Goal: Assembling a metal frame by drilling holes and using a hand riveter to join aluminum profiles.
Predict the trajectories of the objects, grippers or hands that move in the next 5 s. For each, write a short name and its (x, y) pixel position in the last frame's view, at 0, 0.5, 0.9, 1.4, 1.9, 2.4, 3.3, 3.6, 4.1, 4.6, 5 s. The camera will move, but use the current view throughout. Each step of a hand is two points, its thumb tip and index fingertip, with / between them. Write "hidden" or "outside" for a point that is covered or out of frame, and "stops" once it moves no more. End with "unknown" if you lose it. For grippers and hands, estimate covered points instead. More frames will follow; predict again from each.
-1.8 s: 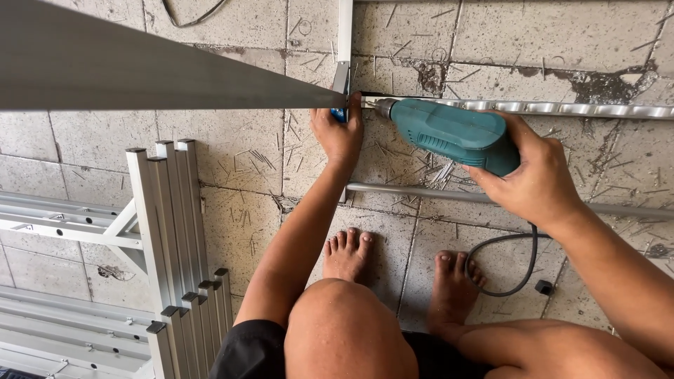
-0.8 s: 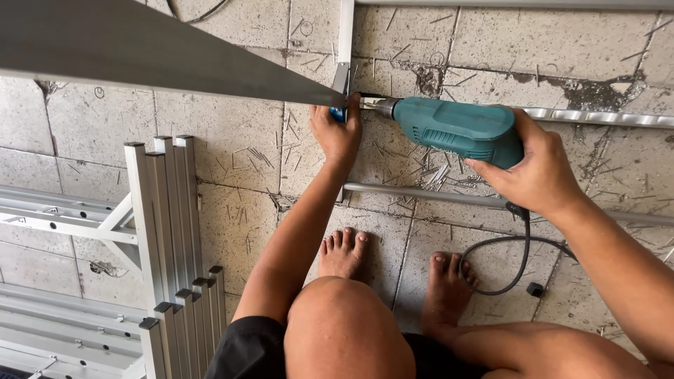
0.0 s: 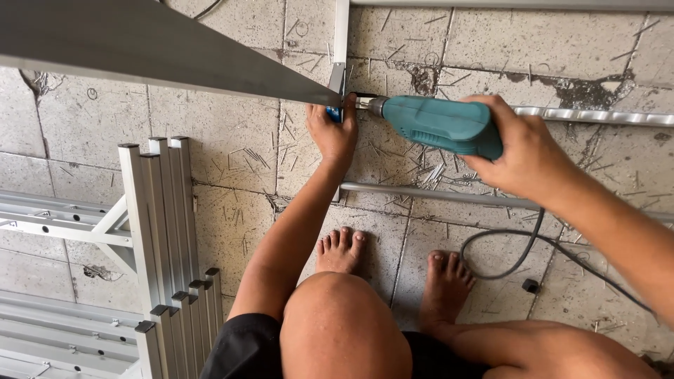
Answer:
teal electric drill: (438, 124) (412, 117) (409, 115) (407, 118) (404, 118) (404, 118) (536, 249) (559, 250) (593, 242) stops
hand riveter with yellow grips: hidden hidden hidden hidden hidden hidden hidden hidden hidden outside (609, 371)
left hand: (355, 97)/(349, 113) (355, 96)/(346, 108) (355, 97)/(348, 101) (353, 96)/(347, 99) (357, 95)/(344, 101) (357, 94)/(344, 102) (343, 95)/(329, 94) (334, 100)/(310, 100) (315, 103)/(315, 114) (388, 170)/(374, 159) (478, 242)/(486, 215)
right hand: (462, 145)/(466, 99) (459, 132)/(427, 86) (456, 135)/(424, 80) (456, 136)/(424, 85) (447, 135)/(421, 90) (447, 134)/(422, 89) (547, 277)/(542, 256) (560, 274)/(567, 245) (538, 375)/(581, 377) outside (608, 362)/(623, 366)

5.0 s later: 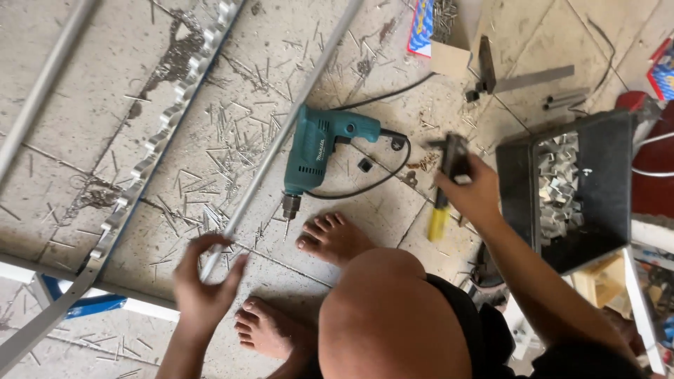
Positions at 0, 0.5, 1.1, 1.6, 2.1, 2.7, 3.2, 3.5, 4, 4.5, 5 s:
hand riveter with yellow grips: (447, 181) (221, 261) (247, 269) (237, 273) (238, 264) (131, 288) (159, 265) (129, 280) (148, 250) (156, 246) (156, 246)
small silver blind rivet: hidden hidden hidden hidden (174, 278) (48, 318) (80, 289) outside hidden hidden hidden
left hand: (245, 258)/(222, 238) (241, 277)/(227, 274) (251, 290)/(235, 272) (244, 289)/(229, 272) (245, 285)/(225, 269) (133, 288)/(117, 288) (117, 336)/(110, 323) (70, 300)/(86, 274) (72, 249)/(17, 269) (71, 248)/(27, 266) (64, 249)/(22, 264)
right hand: (438, 180)/(448, 168) (452, 38)/(449, 30) (310, 243)/(300, 238) (307, 242)/(297, 238) (184, 279)/(155, 275) (236, 266)/(190, 233) (232, 256)/(216, 255) (172, 336)/(171, 328) (179, 285)/(196, 280) (185, 280)/(206, 276) (168, 271)/(182, 283)

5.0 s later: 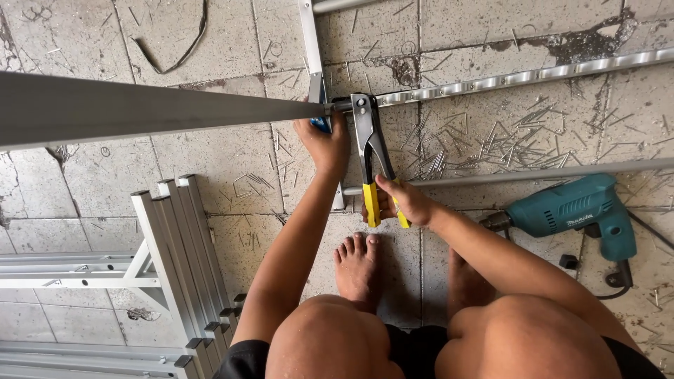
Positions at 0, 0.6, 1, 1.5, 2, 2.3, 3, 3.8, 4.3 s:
left hand: (337, 108)/(314, 95) (340, 111)/(323, 107) (339, 111)/(321, 106) (338, 114)/(320, 107) (342, 122)/(315, 111) (367, 112)/(307, 109) (353, 101)/(307, 112) (354, 105)/(309, 115) (353, 99)/(308, 112)
right hand: (378, 177)/(359, 193) (392, 159)/(360, 188) (386, 161)/(364, 185) (382, 155)/(368, 183) (362, 186)/(373, 197) (362, 201)/(371, 198) (371, 198)/(375, 191) (400, 172)/(398, 177) (360, 193)/(371, 190)

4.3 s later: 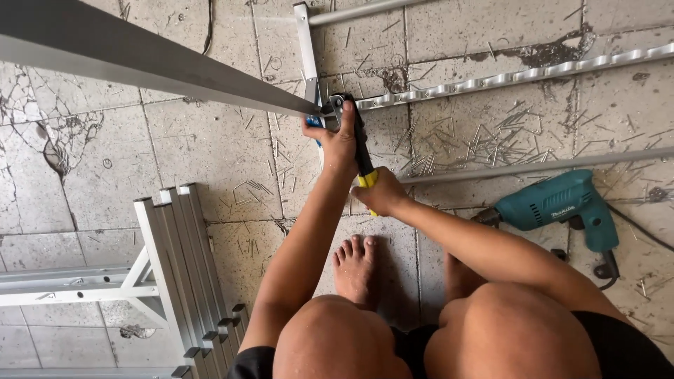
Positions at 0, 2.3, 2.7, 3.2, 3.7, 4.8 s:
hand riveter with yellow grips: (361, 152) (436, 244) (432, 242) (435, 239) (429, 230) (407, 130)
small silver blind rivet: hidden hidden hidden (438, 184) (423, 177) hidden
left hand: (347, 105)/(304, 119) (432, 269)/(422, 233) (430, 265)/(420, 230) (424, 256)/(422, 222) (421, 250)/(422, 213) (364, 96)/(333, 78)

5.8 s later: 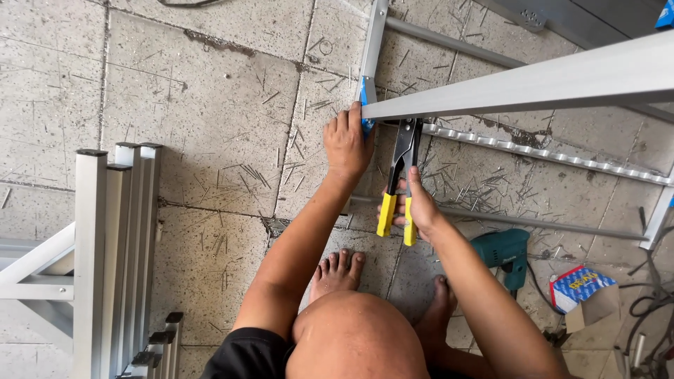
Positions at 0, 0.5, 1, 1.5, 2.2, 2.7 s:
hand riveter with yellow grips: (402, 171) (413, 168) (409, 174) (410, 175) (415, 180) (412, 180)
left hand: (375, 125)/(358, 102) (373, 140)/(352, 110) (416, 115)/(423, 141) (420, 118)/(426, 146) (418, 131)/(418, 156) (421, 125)/(426, 151)
right hand: (417, 168)/(385, 192) (426, 161)/(397, 195) (419, 202)/(424, 192) (377, 206)/(392, 205) (420, 237)/(417, 214) (390, 219)/(397, 208)

